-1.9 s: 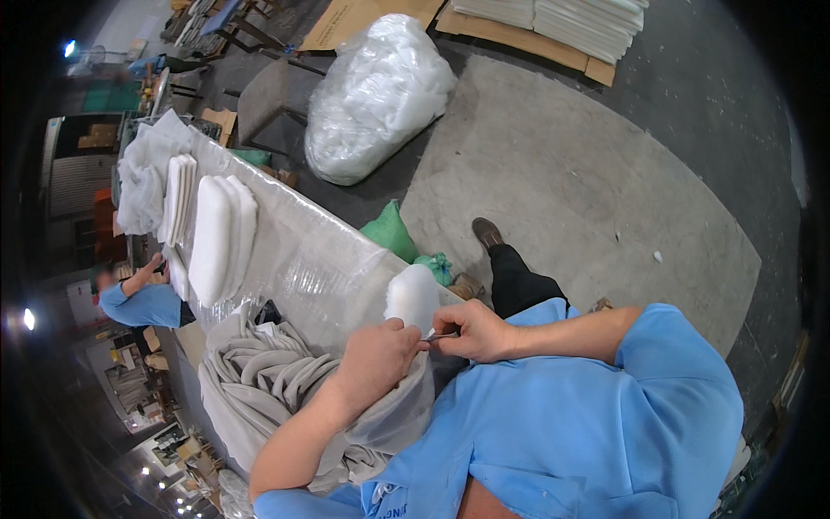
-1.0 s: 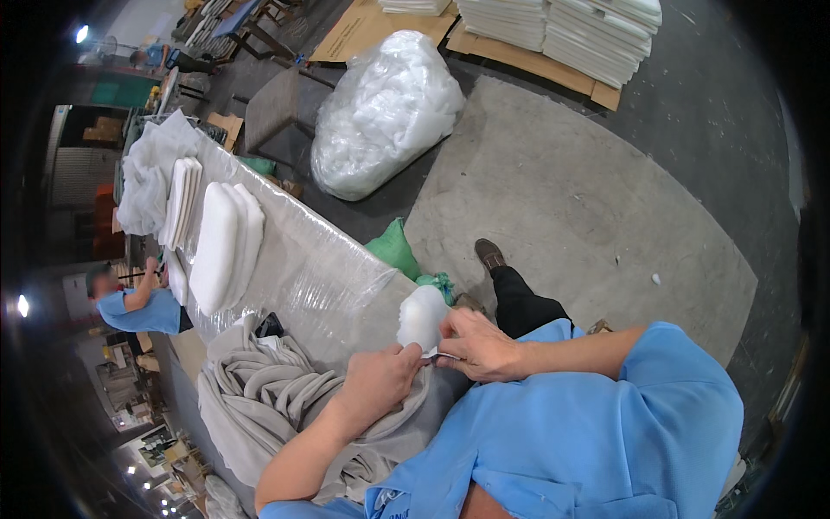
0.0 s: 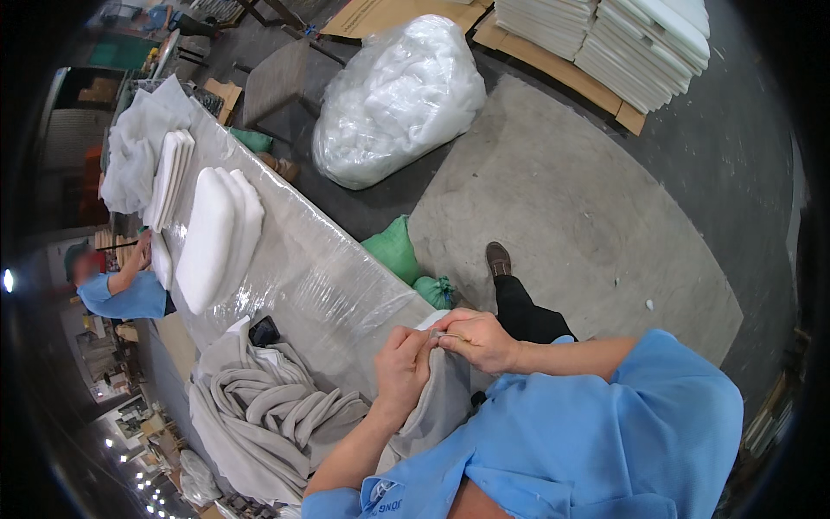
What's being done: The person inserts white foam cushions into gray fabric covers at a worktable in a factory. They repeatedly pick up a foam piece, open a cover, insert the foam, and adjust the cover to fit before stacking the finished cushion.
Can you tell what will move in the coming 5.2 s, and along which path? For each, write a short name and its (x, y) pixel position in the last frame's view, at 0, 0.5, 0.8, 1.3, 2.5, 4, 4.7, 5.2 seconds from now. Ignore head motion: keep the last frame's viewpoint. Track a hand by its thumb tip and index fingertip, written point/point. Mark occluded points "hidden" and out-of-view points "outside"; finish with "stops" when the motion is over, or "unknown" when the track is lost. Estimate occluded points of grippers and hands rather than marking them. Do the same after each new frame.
gray fabric cushion cover: (433, 402) (426, 392) (421, 388) (425, 387) (477, 392) (347, 384) (477, 383) (476, 416)
left hand: (432, 340)/(431, 335) (431, 329)/(432, 334) (425, 322)/(429, 327) (438, 318)/(439, 322) (432, 366)/(436, 368) (317, 408)/(301, 400) (443, 370)/(436, 371) (464, 374)/(463, 384)
right hand: (441, 343)/(442, 345) (436, 335)/(443, 341) (432, 329)/(440, 341) (443, 324)/(447, 340) (488, 319)/(480, 317) (418, 427)/(391, 384) (496, 326)/(494, 324) (467, 357)/(463, 352)

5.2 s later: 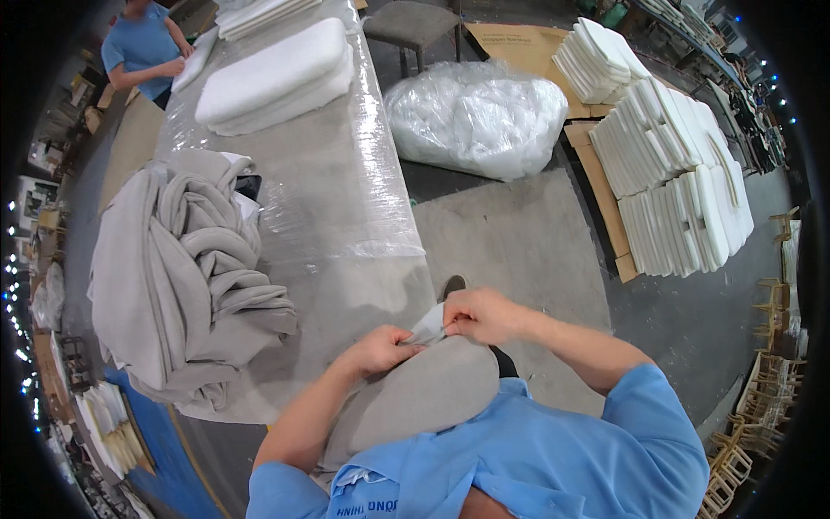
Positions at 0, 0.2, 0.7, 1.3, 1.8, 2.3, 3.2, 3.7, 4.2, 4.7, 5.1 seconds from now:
gray fabric cushion cover: (415, 396) (431, 402) (433, 394) (425, 382) (370, 351) (403, 353) (449, 365) (415, 360) (403, 339) (406, 336) (408, 352)
white foam cushion insert: hidden hidden hidden hidden (429, 288) (443, 269) (458, 289) (442, 292) (436, 281) (439, 281) (443, 288)
left hand: (425, 349)/(413, 360) (426, 363)/(418, 364) (420, 363)/(414, 366) (420, 334)/(417, 332) (394, 302)/(404, 306) (398, 292)/(403, 300) (434, 301)/(424, 314) (424, 286)/(422, 299) (409, 274)/(410, 290) (411, 277)/(407, 292) (422, 280)/(415, 296)
right hand: (449, 332)/(447, 326) (469, 353)/(468, 349) (461, 330)/(464, 331) (426, 301)/(427, 299) (426, 317)/(429, 305) (457, 301)/(451, 308) (475, 290)/(446, 298) (447, 308)/(435, 315) (451, 302)/(435, 306) (452, 304)/(440, 310) (451, 305)/(440, 312)

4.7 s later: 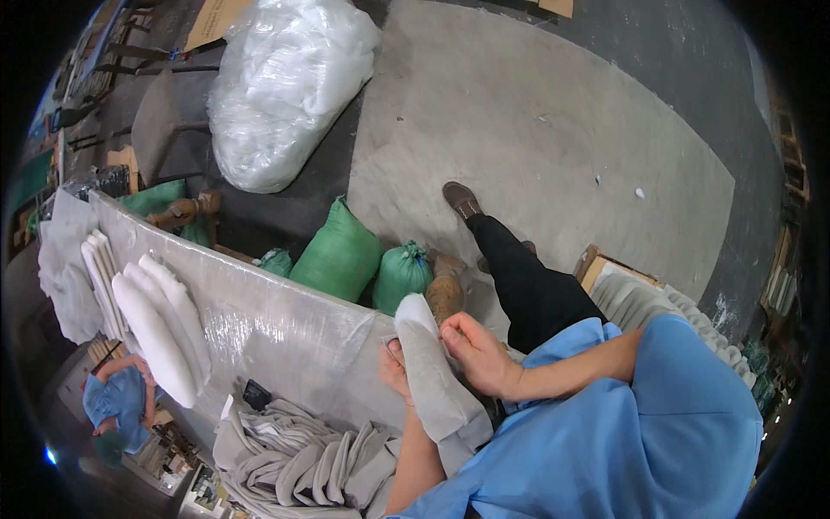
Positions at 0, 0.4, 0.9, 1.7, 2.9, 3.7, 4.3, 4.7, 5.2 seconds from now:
gray fabric cushion cover: (441, 396) (460, 392) (474, 378) (485, 390) (512, 354) (513, 347) (498, 364) (495, 367) (505, 359)
white foam cushion insert: (414, 310) (426, 301) (427, 298) hidden hidden hidden hidden hidden hidden
left hand: (391, 339)/(407, 340) (400, 332)/(415, 339) (401, 330)/(413, 335) (418, 348)/(420, 350) (439, 286)/(436, 290) (442, 281)/(439, 287) (436, 300)/(430, 304) (441, 303)/(435, 305) (440, 291)/(437, 297)
right hand: (443, 331)/(442, 337) (450, 305)/(450, 315) (430, 277)/(429, 274) (435, 331)/(436, 324) (440, 271)/(453, 273) (449, 270)/(460, 276) (441, 278)/(445, 280) (445, 288)/(454, 289) (450, 281)/(455, 281)

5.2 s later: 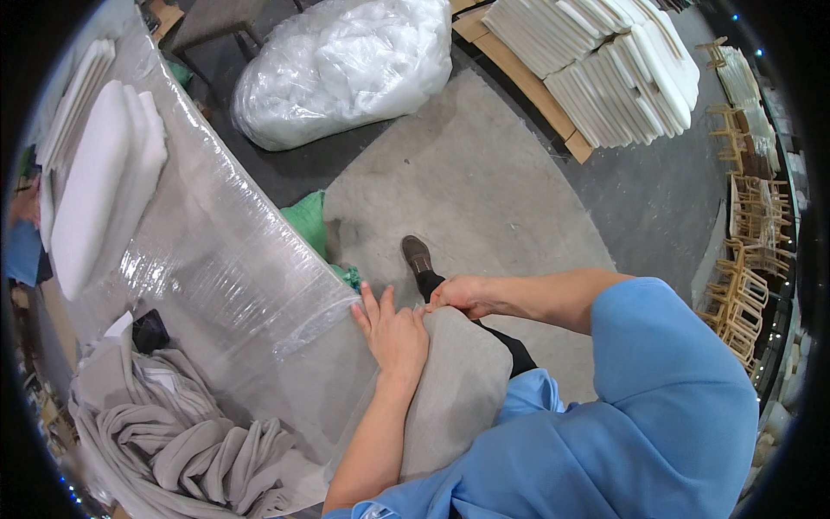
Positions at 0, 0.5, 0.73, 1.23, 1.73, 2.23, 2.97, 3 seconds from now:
gray fabric cushion cover: (451, 393) (444, 399) (429, 399) (407, 394) (430, 393) (398, 424) (372, 432) (376, 424)
left hand: (420, 312)/(409, 317) (411, 315)/(405, 308) (425, 326)/(430, 318) (390, 331)/(405, 328) (391, 327)/(391, 309) (353, 459)/(347, 437) (339, 470)/(335, 440) (345, 465)/(338, 436)
right hand: (422, 309)/(429, 311) (414, 324)/(412, 332) (405, 327)/(405, 327) (425, 301)/(424, 317) (438, 287)/(430, 324) (444, 306)/(434, 315) (468, 409)/(438, 400) (475, 407)/(448, 389)

